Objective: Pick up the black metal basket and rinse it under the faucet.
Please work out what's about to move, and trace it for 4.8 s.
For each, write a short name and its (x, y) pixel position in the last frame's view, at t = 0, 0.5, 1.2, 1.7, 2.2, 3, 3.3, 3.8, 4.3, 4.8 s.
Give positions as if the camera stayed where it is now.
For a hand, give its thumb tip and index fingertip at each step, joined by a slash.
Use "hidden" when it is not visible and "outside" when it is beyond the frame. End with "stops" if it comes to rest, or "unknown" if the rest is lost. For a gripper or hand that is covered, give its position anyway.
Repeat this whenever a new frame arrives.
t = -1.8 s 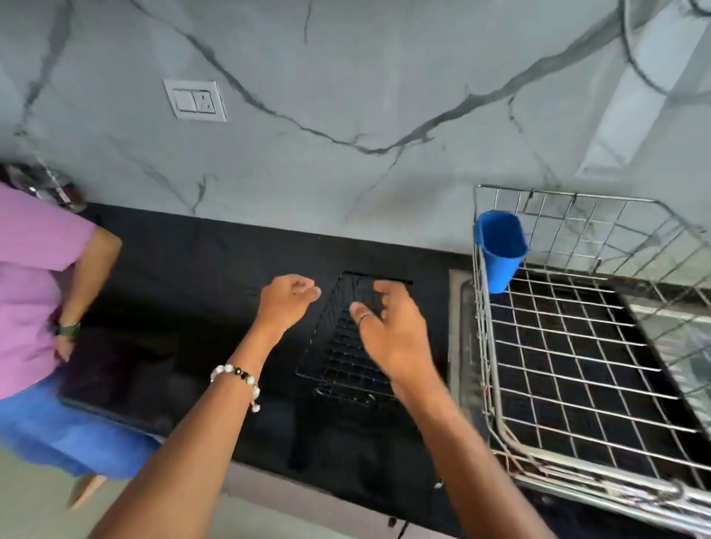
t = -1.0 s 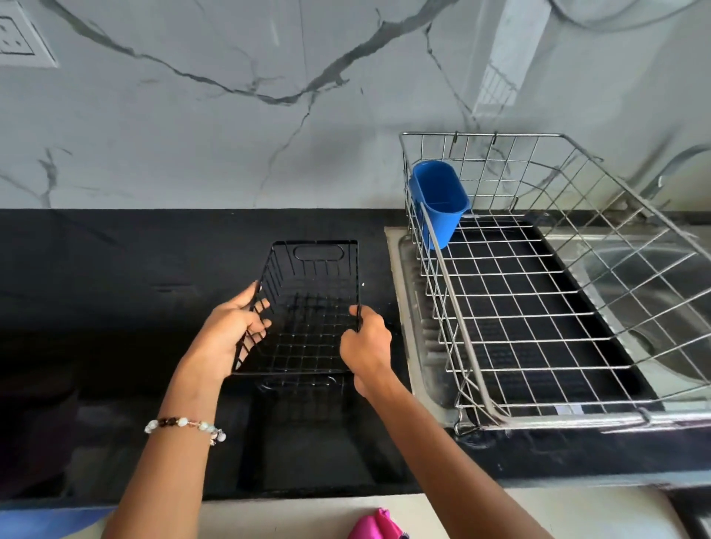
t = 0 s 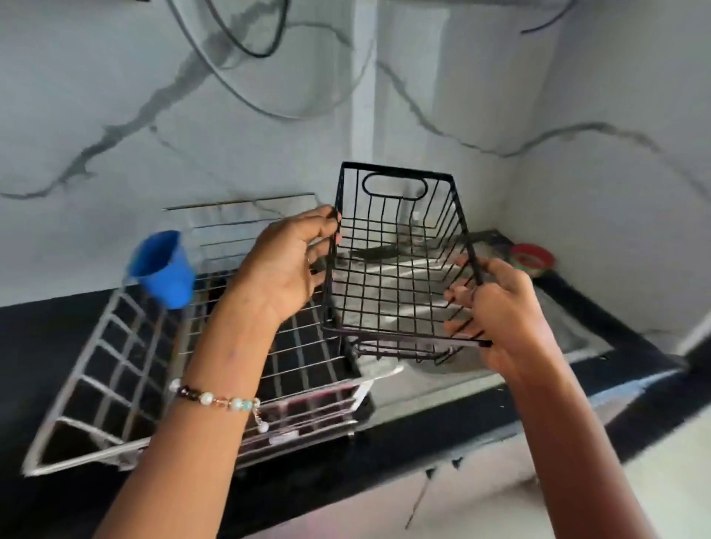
black wire basket: (400, 267) (533, 272) (461, 285) (437, 285) (431, 289) (454, 280) (459, 283) (454, 282) (462, 282) (461, 282)
chrome faucet handle: hidden (419, 243) (419, 243) (424, 238) (418, 239) (438, 227) stops
left hand: (335, 231)/(342, 211) (509, 254)/(489, 260) (437, 275)/(432, 285) (411, 285)/(415, 292) (405, 287)/(408, 294) (429, 290)/(422, 281) (430, 281)/(428, 278) (424, 277)/(429, 280) (428, 278)/(435, 280) (425, 271)/(428, 277)
right hand: (462, 292)/(450, 260) (581, 294)/(570, 269) (493, 268)/(488, 277) (428, 238)/(425, 235) (422, 238)/(414, 234) (466, 264)/(459, 253) (474, 264)/(465, 254) (444, 240)/(435, 240) (449, 250)/(435, 252) (448, 248)/(433, 248)

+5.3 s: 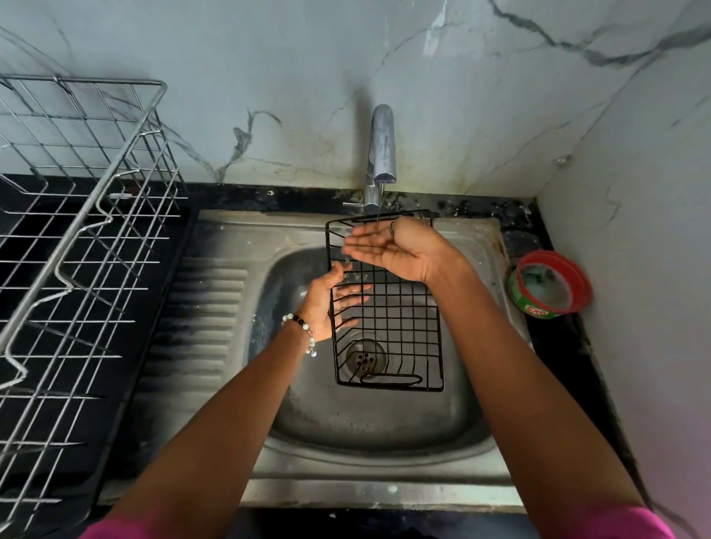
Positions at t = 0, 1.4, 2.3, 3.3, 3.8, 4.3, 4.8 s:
black wire basket: (386, 303) (373, 284) (365, 277) (367, 313) (358, 315) (356, 315) (352, 320)
left hand: (341, 260)/(357, 267) (328, 252)/(332, 247) (322, 244)/(329, 248) (338, 265)/(341, 274) (327, 268)/(327, 279) (322, 270)/(324, 285) (316, 271)/(337, 285)
right hand: (382, 251)/(358, 239) (386, 260)/(366, 239) (389, 263)/(366, 250) (391, 255)/(369, 243) (392, 257)/(372, 244) (415, 244)/(404, 236) (374, 262)/(391, 236)

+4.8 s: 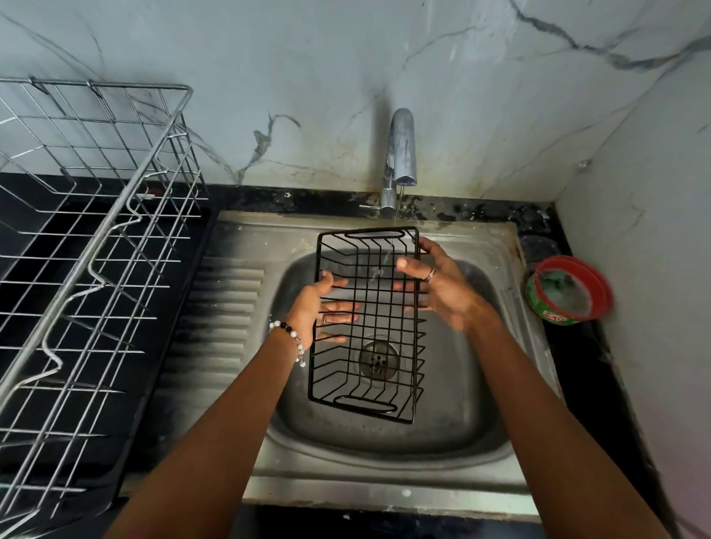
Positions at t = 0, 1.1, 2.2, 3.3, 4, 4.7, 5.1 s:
black wire basket: (368, 322) (371, 301) (359, 294) (373, 288) (360, 283) (364, 301) (371, 286)
left hand: (332, 273)/(353, 286) (341, 243)/(350, 248) (330, 251)/(342, 252) (317, 241)/(333, 248) (297, 254)/(305, 256) (293, 266)/(298, 266) (284, 277)/(308, 300)
right hand: (392, 264)/(408, 239) (399, 225)/(379, 225) (410, 230)/(390, 227) (414, 228)/(384, 221) (414, 231)/(386, 224) (397, 284)/(409, 303) (411, 234)/(415, 237)

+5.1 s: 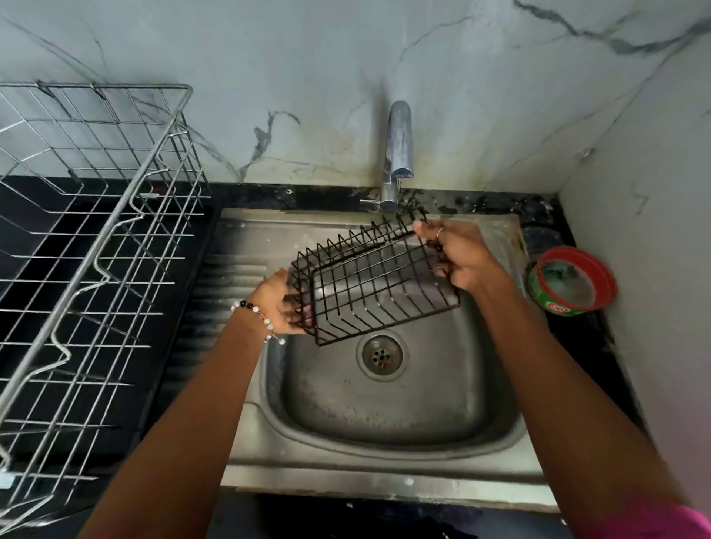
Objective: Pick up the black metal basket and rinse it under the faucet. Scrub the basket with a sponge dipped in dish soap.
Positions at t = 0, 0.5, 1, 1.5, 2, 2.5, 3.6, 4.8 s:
black wire basket: (372, 280) (375, 293) (372, 293) (367, 300) (364, 303) (350, 309) (380, 322) (434, 300)
left hand: (286, 273)/(310, 294) (355, 242)/(348, 249) (349, 236)/(345, 260) (343, 236)/(344, 266) (333, 240)/(339, 263) (314, 249)/(313, 263) (344, 256)/(346, 275) (396, 265)/(393, 255)
right hand: (411, 227)/(415, 230) (377, 243)/(366, 245) (389, 229)/(382, 221) (394, 220)/(383, 217) (411, 209)/(403, 206) (377, 208)/(377, 182) (428, 255)/(425, 262) (545, 268)/(544, 262)

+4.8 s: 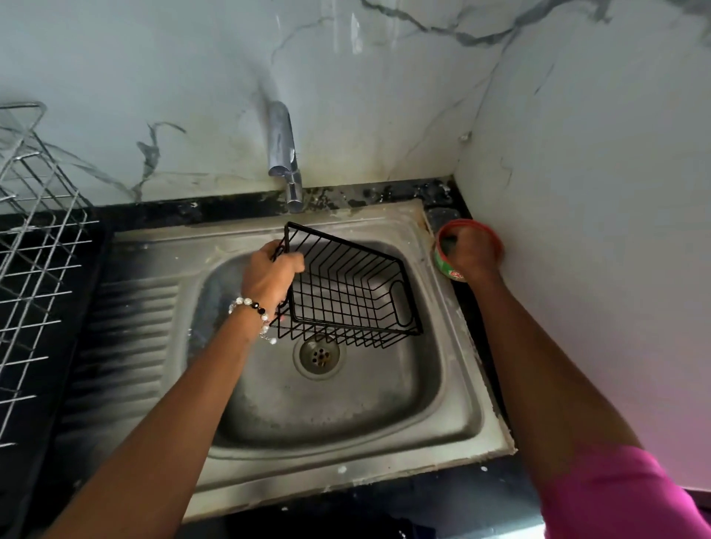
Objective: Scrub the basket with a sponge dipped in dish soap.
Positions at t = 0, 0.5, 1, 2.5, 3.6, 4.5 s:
black wire basket: (344, 289) (340, 285) (334, 289) (304, 294) (316, 309) (309, 292)
green sponge: hidden hidden (461, 230) hidden (265, 280) (299, 299)
left hand: (300, 262)/(298, 253) (297, 258)/(296, 252) (291, 260)/(289, 250) (224, 283)/(230, 244) (243, 280)/(254, 239) (228, 280)/(238, 235)
right hand: (445, 244)/(445, 238) (453, 242)/(461, 224) (462, 230)/(458, 224) (295, 286)/(281, 280) (265, 279)/(261, 272) (313, 300)/(299, 295)

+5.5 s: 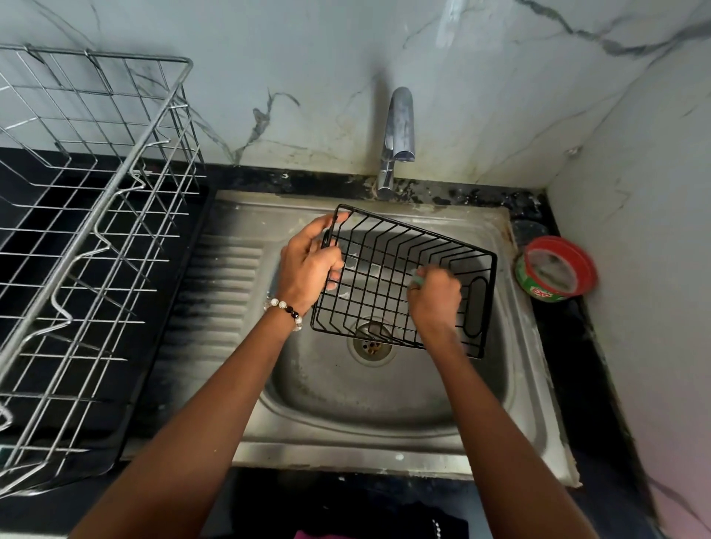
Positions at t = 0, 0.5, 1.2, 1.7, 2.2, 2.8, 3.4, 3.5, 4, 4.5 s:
green sponge: (417, 280) (394, 299) (359, 248) (380, 266) (377, 299) (415, 323) (349, 314) (379, 322) (404, 322) (429, 323)
left hand: (333, 256)/(346, 214) (327, 257)/(340, 215) (346, 254)/(360, 210) (335, 254)/(351, 212) (331, 254)/(346, 212) (324, 252)/(340, 209) (351, 261)/(351, 217) (346, 263)/(348, 219) (351, 255)/(349, 213) (339, 261)/(337, 218)
right hand: (421, 285)/(420, 276) (399, 302)/(386, 287) (368, 266)/(365, 252) (393, 271)/(381, 263) (382, 309)/(375, 308) (420, 325)/(412, 319) (359, 320)/(342, 315) (396, 324)/(375, 320) (371, 314)/(361, 300) (442, 322)/(422, 317)

